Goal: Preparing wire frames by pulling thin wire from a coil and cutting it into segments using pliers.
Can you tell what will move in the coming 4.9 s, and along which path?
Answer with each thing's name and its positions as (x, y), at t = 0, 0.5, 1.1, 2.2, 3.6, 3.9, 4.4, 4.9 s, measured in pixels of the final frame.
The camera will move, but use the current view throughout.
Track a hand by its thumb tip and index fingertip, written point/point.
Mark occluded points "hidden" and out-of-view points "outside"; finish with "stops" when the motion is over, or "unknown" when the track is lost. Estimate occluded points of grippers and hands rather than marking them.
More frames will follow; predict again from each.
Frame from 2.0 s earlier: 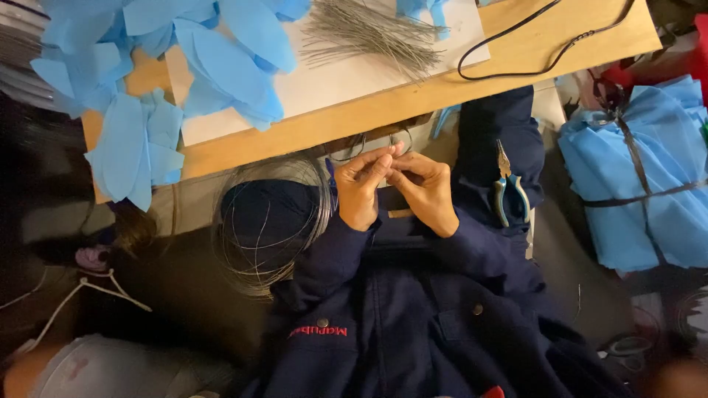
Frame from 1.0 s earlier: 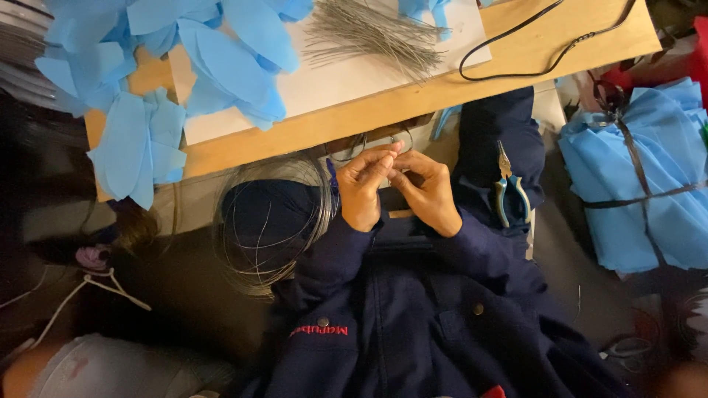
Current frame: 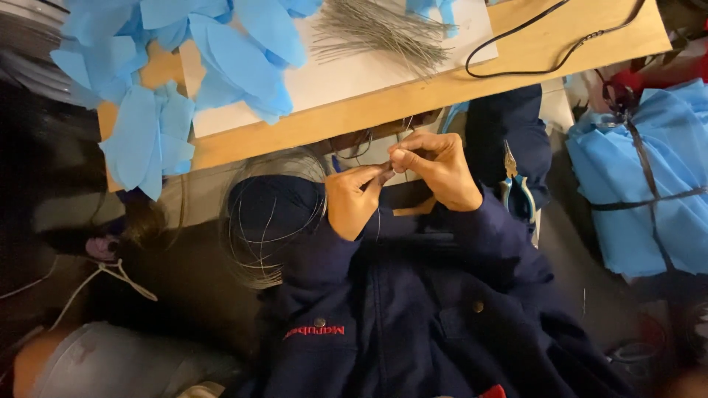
needle-nose pliers with blue and cream handles: (514, 181) (514, 181) (514, 181) (514, 181) (511, 187) (513, 204) (424, 217) (392, 198)
small bunch of wire segments: (392, 164) (393, 164) (398, 163) (337, 162) (345, 186) (333, 192) (333, 197) (335, 200)
left hand: (384, 167)/(395, 174) (388, 173)/(383, 188) (393, 180)/(393, 183) (335, 159)/(336, 162) (365, 177)/(368, 182) (353, 180)/(353, 185) (358, 185)/(358, 189) (358, 187)/(358, 192)
right hand: (389, 153)/(390, 156) (390, 155)/(390, 151) (395, 149)/(402, 142) (374, 186)/(373, 183) (489, 200)/(519, 199) (511, 217)/(529, 217) (423, 249)/(431, 245) (400, 229)/(397, 220)

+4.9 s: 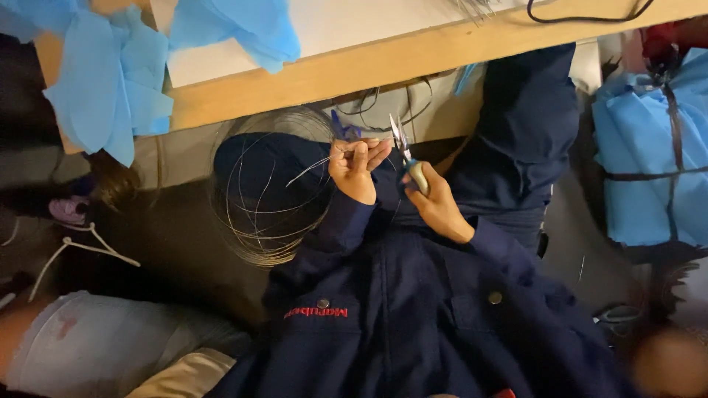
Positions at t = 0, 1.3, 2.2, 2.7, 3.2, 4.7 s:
needle-nose pliers with blue and cream handles: (407, 159) (406, 155) (410, 156) (414, 156) (424, 177) (544, 155)
small bunch of wire segments: (334, 157) (340, 160) (345, 165) (347, 149) (364, 139) (412, 163)
left hand: (361, 143)/(360, 148) (365, 147)/(363, 151) (372, 147)/(369, 152) (378, 141)/(377, 151) (393, 139)/(391, 136) (420, 174)/(414, 174)
right hand: (406, 191)/(403, 181) (383, 183)/(403, 156) (392, 170)/(405, 184) (401, 173)/(412, 176) (409, 197)/(414, 203) (518, 180)/(531, 179)

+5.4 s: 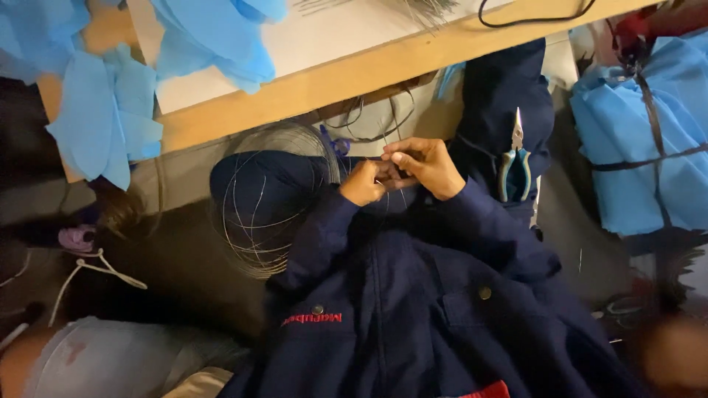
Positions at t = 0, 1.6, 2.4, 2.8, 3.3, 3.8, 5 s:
small bunch of wire segments: hidden hidden (377, 163) (370, 154) (370, 154) (368, 149) (365, 148)
left hand: (393, 188)/(388, 186) (384, 159)/(388, 161) (377, 166)/(374, 173) (373, 160)/(374, 155) (368, 156)/(374, 157) (361, 151)/(371, 153) (361, 147)/(366, 149)

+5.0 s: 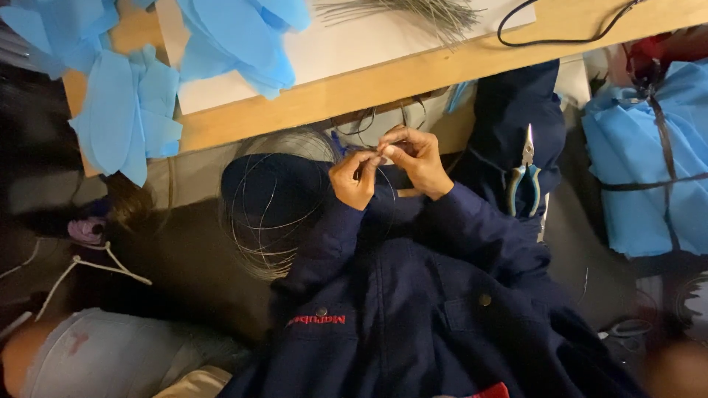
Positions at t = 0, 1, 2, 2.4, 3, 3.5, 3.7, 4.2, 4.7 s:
coil of thin silver wire: (279, 201) (291, 196) (287, 195) (288, 199) (295, 196) (294, 201) (290, 197) (286, 197) (284, 198)
small bunch of wire segments: (379, 154) hidden (303, 164) (302, 165) (330, 180) (366, 165) (385, 157) (404, 151) (387, 188)
left hand: (377, 152)/(381, 155) (325, 166)/(323, 147) (313, 163)/(317, 162) (311, 163)/(312, 158) (334, 185)/(331, 175) (346, 180)/(352, 173) (395, 158)/(398, 154) (415, 138)/(415, 146) (463, 186)/(459, 195)
right hand: (383, 148)/(383, 143) (412, 145)/(412, 145) (356, 132)/(359, 135) (345, 139)/(347, 135) (388, 133)/(389, 135) (416, 129)/(418, 136) (426, 138)/(428, 146) (426, 163)/(429, 171) (439, 152)/(426, 154)

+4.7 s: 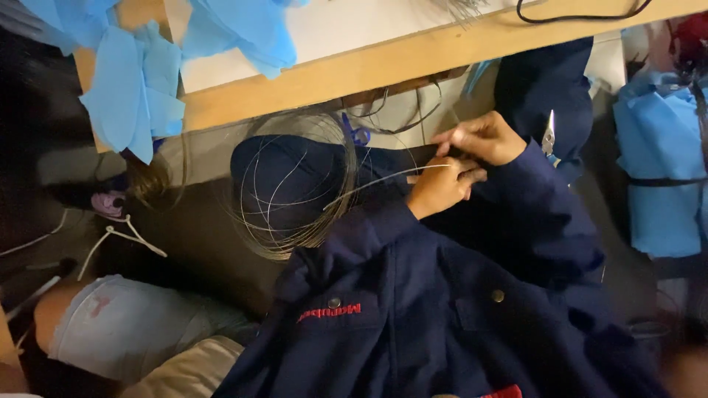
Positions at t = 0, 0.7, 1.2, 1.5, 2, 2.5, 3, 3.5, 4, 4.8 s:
small bunch of wire segments: (398, 175) (433, 71) (435, 78) (434, 75) (445, 46) (423, 58) (418, 65) (418, 68) (418, 70) (407, 72)
left hand: (479, 174)/(475, 183) (402, 88)/(409, 65) (398, 48)/(411, 49) (405, 33)/(415, 40) (411, 41)/(417, 41) (411, 50)/(418, 33) (403, 50)/(410, 37) (405, 52)/(410, 38) (409, 57)/(413, 41) (372, 50)/(382, 48)
right hand: (454, 137)/(441, 139) (466, 122)/(469, 120) (462, 125)/(462, 125) (452, 129)/(451, 125) (476, 80)/(465, 64) (436, 76)/(433, 70) (435, 77)/(433, 73) (432, 83)/(430, 81) (432, 79)/(427, 83) (451, 86)/(434, 89)

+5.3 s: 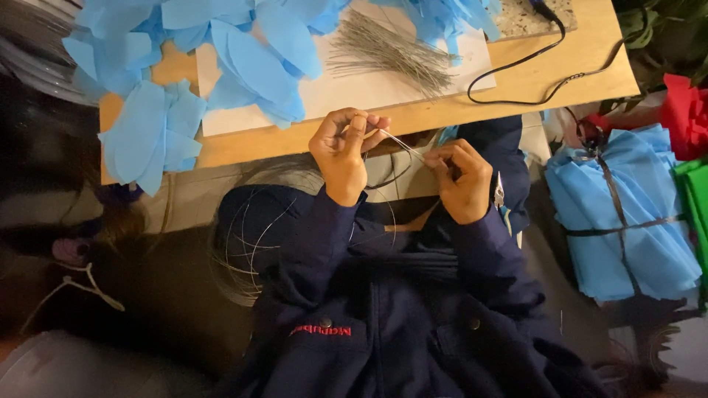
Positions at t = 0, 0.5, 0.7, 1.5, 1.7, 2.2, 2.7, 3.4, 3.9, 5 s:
needle-nose pliers with blue and cream handles: (500, 206) (500, 206) (500, 206) (500, 206) (500, 206) (500, 206) (500, 206) (497, 210) (496, 212) (417, 224)
small bunch of wire segments: (389, 135) (391, 137) (391, 137) (388, 135) (384, 137) (382, 139) (385, 136) (365, 174) (369, 193) (354, 205)
left hand: (359, 116)/(364, 116) (360, 117)/(365, 118) (360, 117)/(364, 118) (355, 117)/(363, 116) (352, 118)/(360, 115) (351, 117)/(358, 113) (367, 122)/(370, 117) (398, 171)/(398, 177) (380, 185)/(383, 189) (371, 194)/(373, 197)
right hand: (426, 155)/(425, 159) (431, 158)/(431, 164) (430, 162)/(431, 165) (434, 160)/(424, 155) (419, 165)/(414, 159) (414, 163)/(414, 163) (417, 164)/(416, 165) (453, 196)/(468, 187) (479, 232)/(498, 225) (415, 257)/(408, 242)

